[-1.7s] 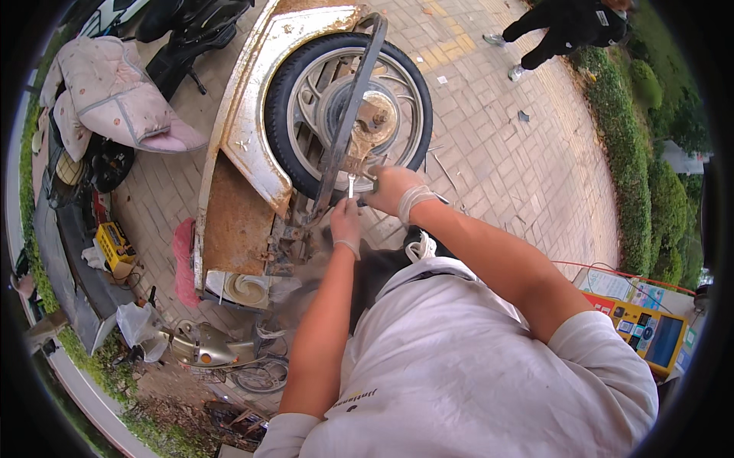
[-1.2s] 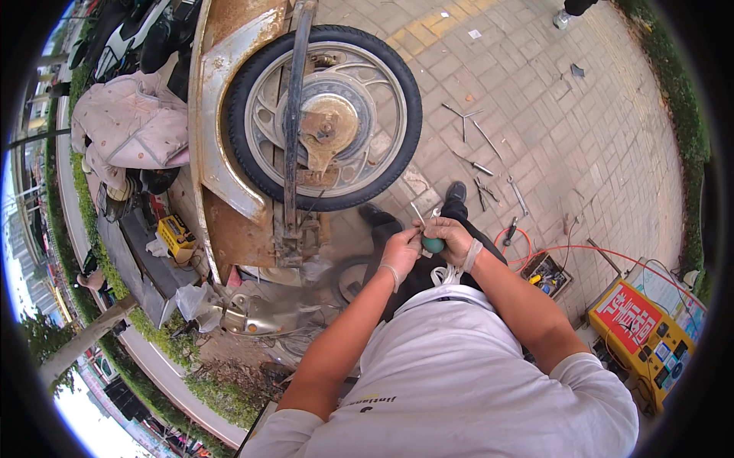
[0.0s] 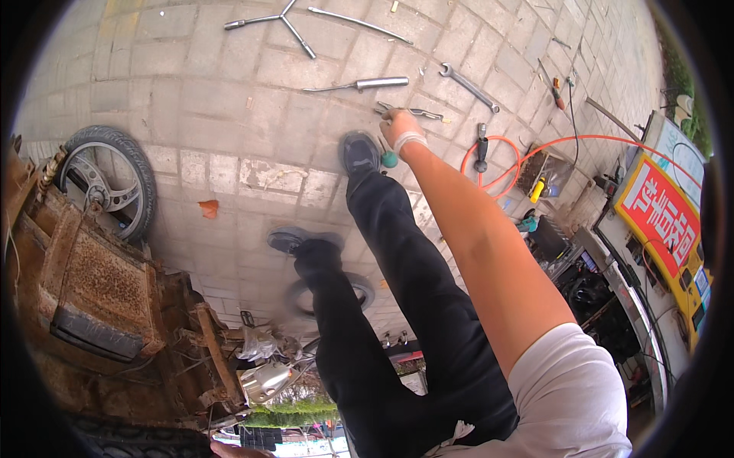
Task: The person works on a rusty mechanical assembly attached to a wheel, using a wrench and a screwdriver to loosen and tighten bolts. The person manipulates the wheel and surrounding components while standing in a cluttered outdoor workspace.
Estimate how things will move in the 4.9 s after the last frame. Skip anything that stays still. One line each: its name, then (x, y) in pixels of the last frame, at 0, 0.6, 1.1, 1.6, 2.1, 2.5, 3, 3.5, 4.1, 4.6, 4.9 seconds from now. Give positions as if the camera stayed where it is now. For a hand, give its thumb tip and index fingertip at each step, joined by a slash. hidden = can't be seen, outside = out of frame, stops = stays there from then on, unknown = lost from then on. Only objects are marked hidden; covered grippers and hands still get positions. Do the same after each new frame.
Y-shaped socket wrench: (282, 16) (282, 16) (282, 16) (282, 16) (282, 16) (280, 15) (144, 18) hidden hidden outside outside
green-handled screwdriver: (390, 157) (425, 162) (454, 167) (454, 167) (454, 167) (454, 167) (454, 167) hidden hidden hidden hidden
right hand: (384, 123)/(388, 116) (340, 85)/(341, 81) (362, 93)/(365, 91) (365, 95)/(364, 90) (360, 95)/(352, 92) (303, 46)/(315, 47) (291, 73)/(309, 89) unknown

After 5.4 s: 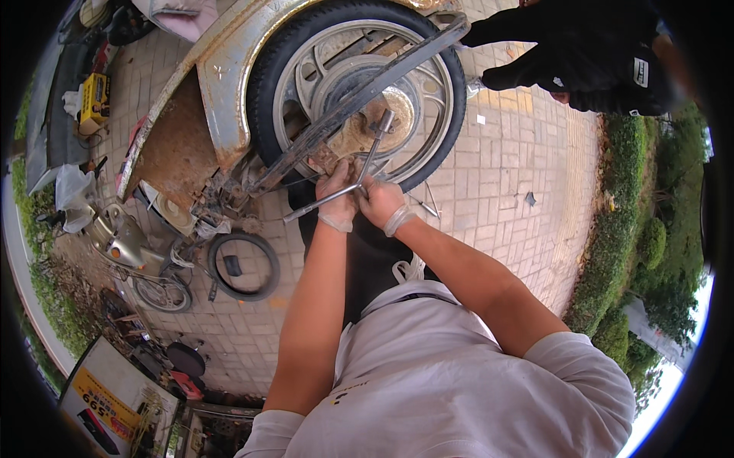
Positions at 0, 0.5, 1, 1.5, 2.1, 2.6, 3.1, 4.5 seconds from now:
Y-shaped socket wrench: (359, 184) (360, 184) (357, 187) (359, 189) (358, 188) (359, 187) (358, 187) (297, 220)
left hand: (339, 161)/(345, 158) (344, 165)/(346, 157) (340, 166)/(345, 159) (347, 165)/(356, 162) (340, 166)/(350, 162) (342, 164)/(349, 165) (348, 168)/(356, 163) (282, 209)/(300, 194)
right hand: (357, 191)/(361, 182) (360, 192)/(366, 183) (361, 195)/(361, 177) (364, 195)/(368, 186) (365, 195)/(368, 184) (365, 194)/(368, 183) (363, 195)/(367, 186) (407, 173)/(376, 162)

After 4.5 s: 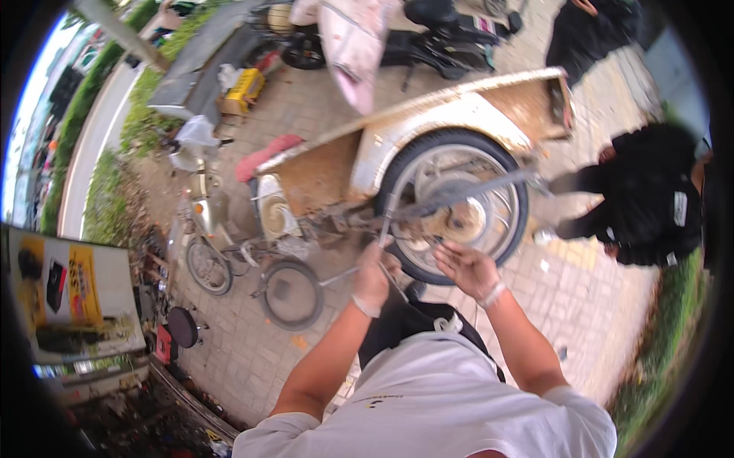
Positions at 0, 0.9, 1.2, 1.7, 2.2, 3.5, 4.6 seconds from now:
Y-shaped socket wrench: (377, 259) (435, 257) (431, 261) (402, 264) (392, 261) (405, 257) (396, 269)
left hand: (375, 244)/(390, 242) (440, 266)/(450, 233) (431, 268)/(442, 234) (417, 270)/(404, 239) (408, 267)/(393, 239) (422, 264)/(421, 257) (422, 277)/(420, 265)
right hand: (463, 258)/(447, 244) (462, 240)/(433, 236) (450, 248)/(431, 244) (422, 271)/(417, 274) (433, 247)/(431, 253) (438, 254)/(432, 256) (439, 263)/(424, 263)

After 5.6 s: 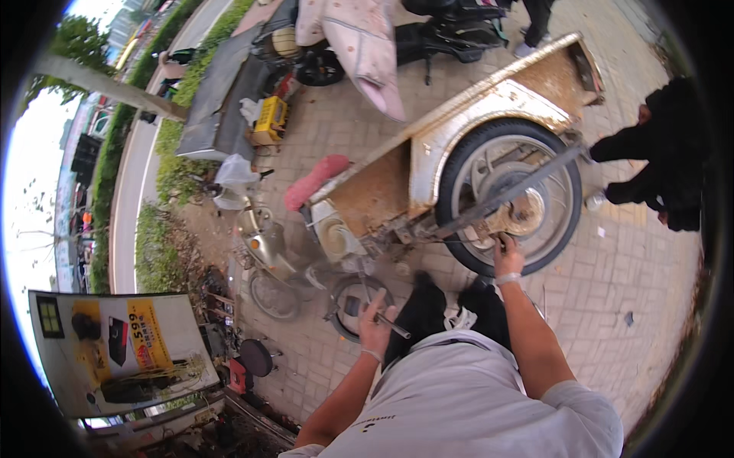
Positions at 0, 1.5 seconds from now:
Y-shaped socket wrench: (375, 311) (366, 281)
left hand: (394, 309)/(382, 292) (381, 279)/(371, 263)
right hand: (497, 240)/(500, 236) (506, 224)/(509, 226)

